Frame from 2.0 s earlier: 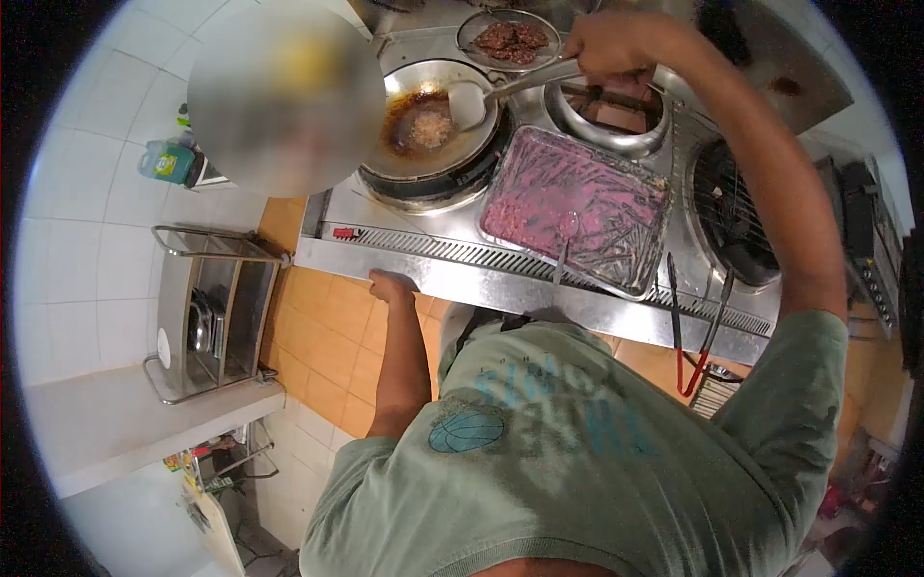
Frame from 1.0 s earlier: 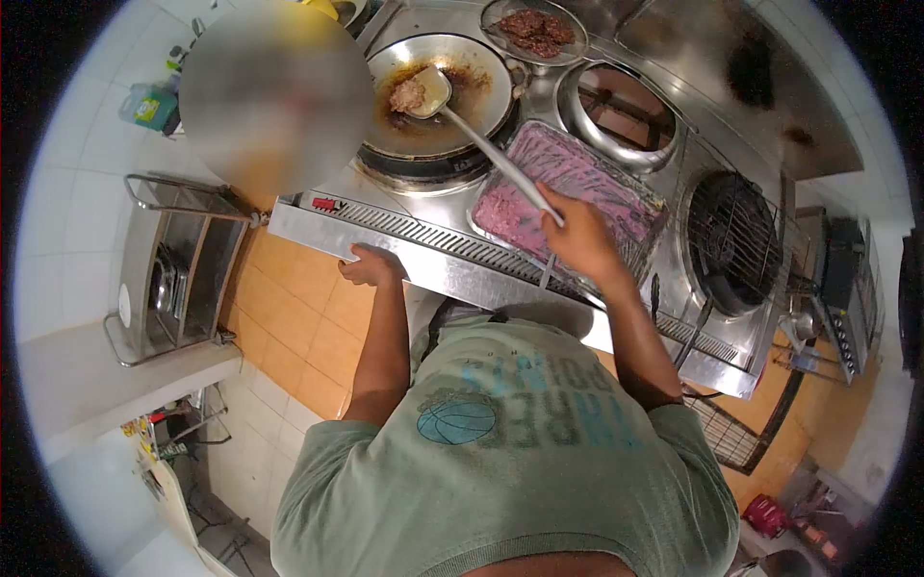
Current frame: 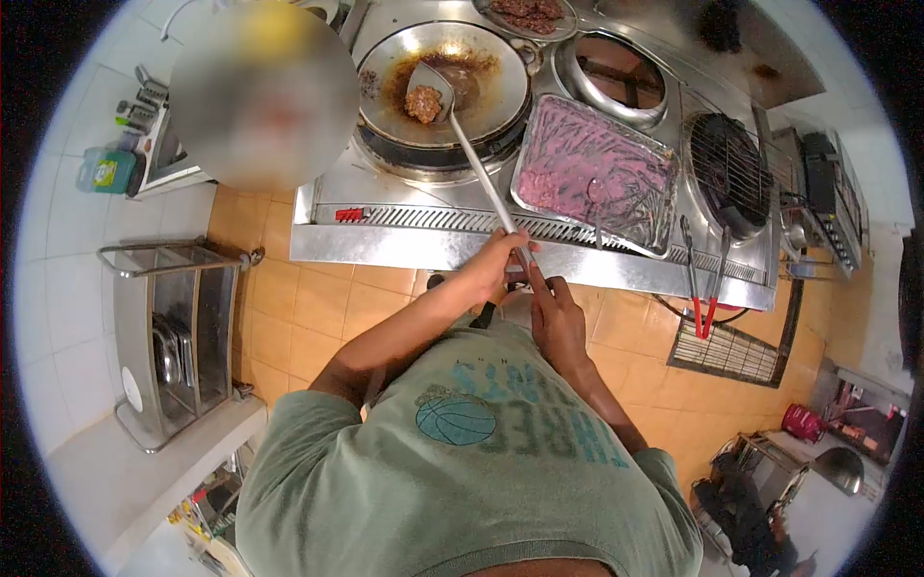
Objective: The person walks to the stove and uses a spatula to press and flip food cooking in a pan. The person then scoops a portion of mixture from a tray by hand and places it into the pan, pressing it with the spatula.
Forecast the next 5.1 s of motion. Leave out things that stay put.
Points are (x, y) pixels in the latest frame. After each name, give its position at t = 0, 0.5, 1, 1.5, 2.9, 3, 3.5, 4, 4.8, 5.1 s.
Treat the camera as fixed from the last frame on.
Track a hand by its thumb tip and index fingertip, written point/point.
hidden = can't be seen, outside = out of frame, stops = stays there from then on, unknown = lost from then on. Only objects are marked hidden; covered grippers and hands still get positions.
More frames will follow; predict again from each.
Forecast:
long-handled metal spatula: (482, 175) (481, 202) (494, 208) (488, 219) (474, 239) (473, 239) (473, 244) (474, 240) (470, 231) (469, 228)
browned meat patty: (423, 104) (459, 101) (490, 100) (484, 94) hidden hidden hidden hidden hidden hidden
small metal spoon: (598, 212) (598, 212) (601, 210) (593, 193) (606, 228) (638, 208) (661, 230) (662, 206) (672, 179) (641, 186)
left hand: (525, 233)/(526, 239) (511, 252)/(511, 263) (521, 264)/(521, 279) (511, 273)/(512, 285) (487, 281)/(485, 294) stops
right hand: (539, 300)/(535, 264) (525, 318)/(530, 284) (593, 238)/(615, 214) (598, 209)/(599, 189) (612, 243)/(608, 223) (631, 225)/(630, 206) (659, 248)/(660, 245) (657, 216)/(659, 210) (667, 198)/(670, 192) (641, 199)/(640, 195)

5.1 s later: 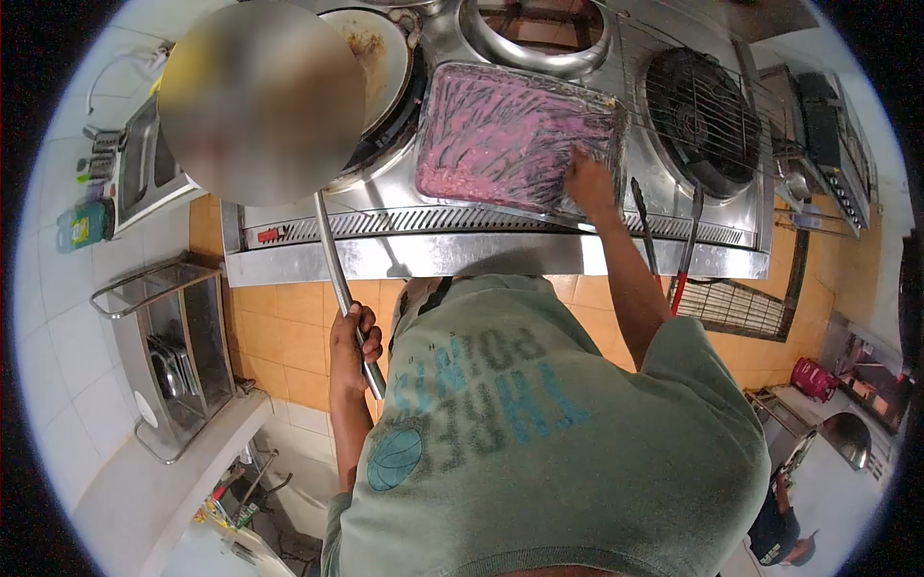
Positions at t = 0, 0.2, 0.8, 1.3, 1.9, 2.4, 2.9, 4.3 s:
long-handled metal spatula: (331, 257) (333, 257) (336, 260) (331, 250) (331, 246) (328, 241) (331, 250) (299, 254)
small metal spoon: (573, 149) (612, 143) (577, 147) (556, 153) (532, 195) (493, 169) (467, 194) (444, 198)
left hand: (354, 306)/(358, 318) (355, 304)/(360, 315) (356, 304)/(360, 314) (354, 303)/(360, 312) (355, 302)/(359, 309) (354, 302)/(357, 314) (355, 302)/(358, 309) (313, 322)/(315, 333)
right hand: (572, 165)/(574, 160) (603, 162)/(607, 158) (569, 167)/(567, 147) (558, 170)/(551, 149) (545, 208)/(541, 203) (507, 188)/(500, 172) (482, 221)/(476, 202) (446, 208)/(442, 201)

